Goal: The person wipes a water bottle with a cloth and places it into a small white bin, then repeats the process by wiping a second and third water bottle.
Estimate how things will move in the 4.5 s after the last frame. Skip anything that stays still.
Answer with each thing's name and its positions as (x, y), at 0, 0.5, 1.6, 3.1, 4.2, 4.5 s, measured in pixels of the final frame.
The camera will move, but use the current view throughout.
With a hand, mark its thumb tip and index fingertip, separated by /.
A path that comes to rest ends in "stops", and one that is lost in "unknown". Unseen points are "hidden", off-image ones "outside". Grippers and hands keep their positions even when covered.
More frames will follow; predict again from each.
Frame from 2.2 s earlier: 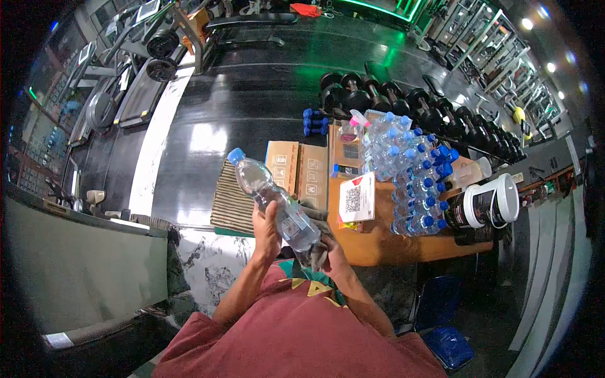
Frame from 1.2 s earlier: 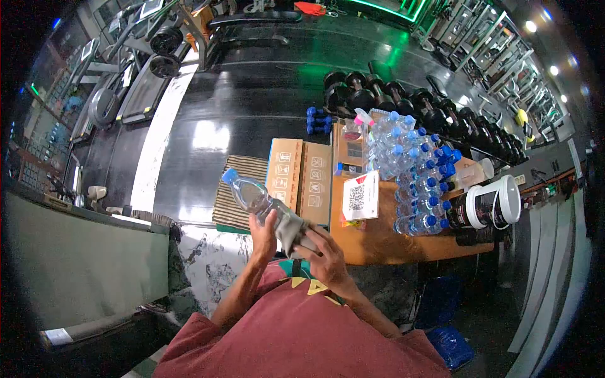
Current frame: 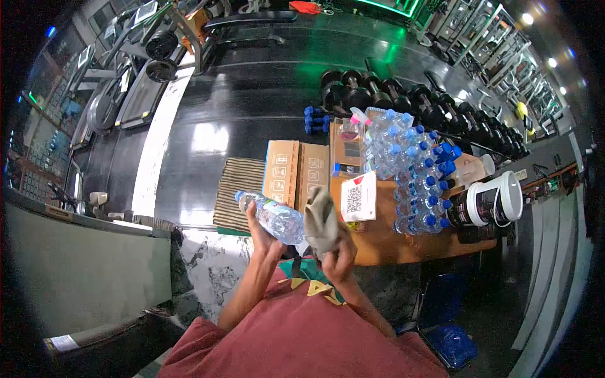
clear water bottle with blue cap: (276, 219) (279, 222) (274, 222) (295, 256) (292, 258) (298, 260)
gray-green cloth: (320, 220) (314, 228) (304, 238) (317, 227) (336, 220) (320, 239)
left hand: (250, 202)/(275, 202) (259, 205)/(281, 206) (251, 206)/(277, 206) (295, 274)/(293, 250) (296, 277)/(294, 253) (304, 276)/(301, 252)
right hand: (323, 241)/(322, 230) (323, 243)/(322, 232) (307, 251)/(304, 244) (336, 241)/(330, 216) (342, 238)/(343, 217) (339, 248)/(330, 229)

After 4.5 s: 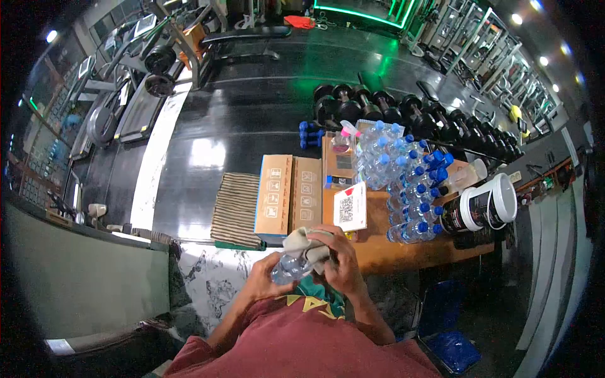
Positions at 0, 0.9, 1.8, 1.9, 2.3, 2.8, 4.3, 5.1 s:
clear water bottle with blue cap: (289, 267) (295, 262) (294, 236) (294, 236) (298, 231) (318, 271) outside outside
gray-green cloth: (307, 246) (311, 234) (330, 249) (330, 248) (333, 257) (342, 286) outside outside
left hand: (295, 283)/(292, 260) (293, 279)/(291, 251) (274, 218)/(308, 223) (274, 215)/(310, 222) (275, 214)/(309, 223) (301, 245)/(334, 265) outside outside
right hand: (326, 254)/(317, 235) (325, 243)/(318, 227) (338, 247)/(334, 238) (337, 249)/(333, 237) (340, 254)/(338, 242) (350, 286)/(351, 272) outside outside

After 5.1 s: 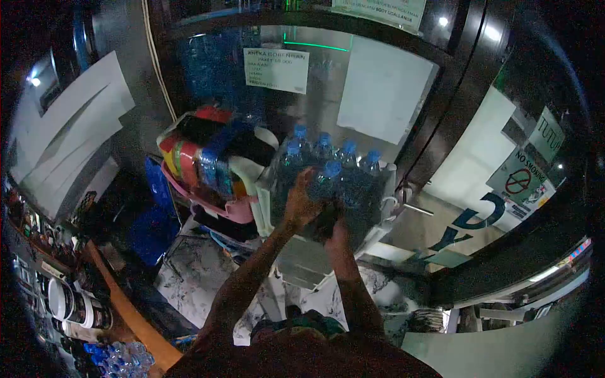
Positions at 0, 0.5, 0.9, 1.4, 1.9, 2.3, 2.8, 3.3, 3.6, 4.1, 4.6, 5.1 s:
clear water bottle with blue cap: (323, 189) (316, 175) (318, 174) (316, 176) hidden hidden hidden hidden hidden hidden hidden hidden
gray-green cloth: (328, 221) (327, 214) (326, 211) (303, 234) (226, 311) (186, 361) outside outside outside (146, 364) (170, 365) (161, 372)
left hand: (328, 203)/(312, 169) (316, 188)/(307, 156) (307, 192)/(306, 161) (268, 230)/(265, 219) (185, 363)/(186, 359) outside outside outside outside outside outside outside
right hand: (339, 207)/(327, 204) (336, 203)/(325, 195) (334, 204)/(324, 199) (323, 234)/(314, 223) (222, 294)/(215, 305) (188, 359)/(190, 360) outside outside outside (144, 362)/(146, 363) (165, 363)/(168, 363) (158, 372)/(161, 373)

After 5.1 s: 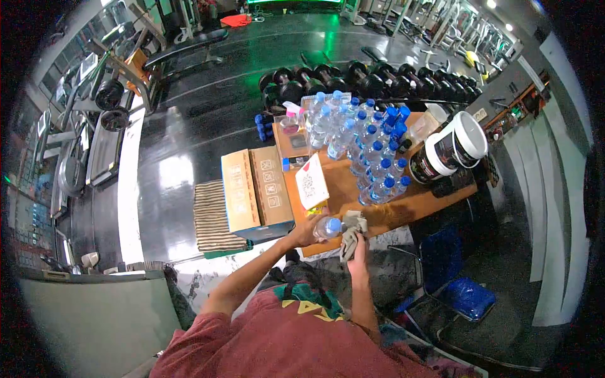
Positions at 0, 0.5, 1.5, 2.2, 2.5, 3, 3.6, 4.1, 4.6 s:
gray-green cloth: (353, 233) (331, 236) (271, 203) (286, 196) (296, 194) (280, 214) (299, 169) (285, 208) (258, 224)
clear water bottle with blue cap: (326, 229) (307, 235) (276, 230) (283, 228) (285, 227) (279, 236) (278, 223) (268, 229) (261, 228)
left hand: (327, 244)/(329, 214) (315, 250)/(310, 225) (290, 240)/(272, 220) (296, 234)/(284, 220) (290, 243)/(280, 220) (286, 247)/(276, 223) (259, 210)/(280, 208) (245, 208)/(272, 210) (235, 210)/(264, 212)
right hand: (356, 231)/(352, 230) (330, 230)/(329, 221) (291, 222)/(272, 205) (294, 214)/(286, 205) (306, 203)/(300, 188) (307, 212)/(283, 205) (303, 192)/(301, 175) (302, 219)/(291, 199) (286, 233)/(267, 221)

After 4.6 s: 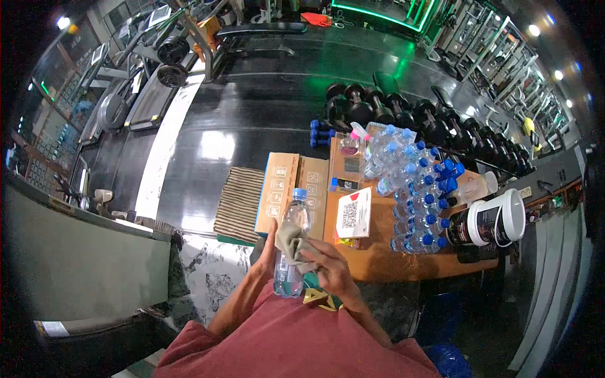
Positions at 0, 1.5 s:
gray-green cloth: (296, 246) (322, 219)
clear water bottle with blue cap: (292, 245) (295, 262)
left hand: (275, 221)/(302, 231) (286, 232)/(307, 247)
right hand: (320, 263)/(307, 247) (334, 240)/(330, 219)

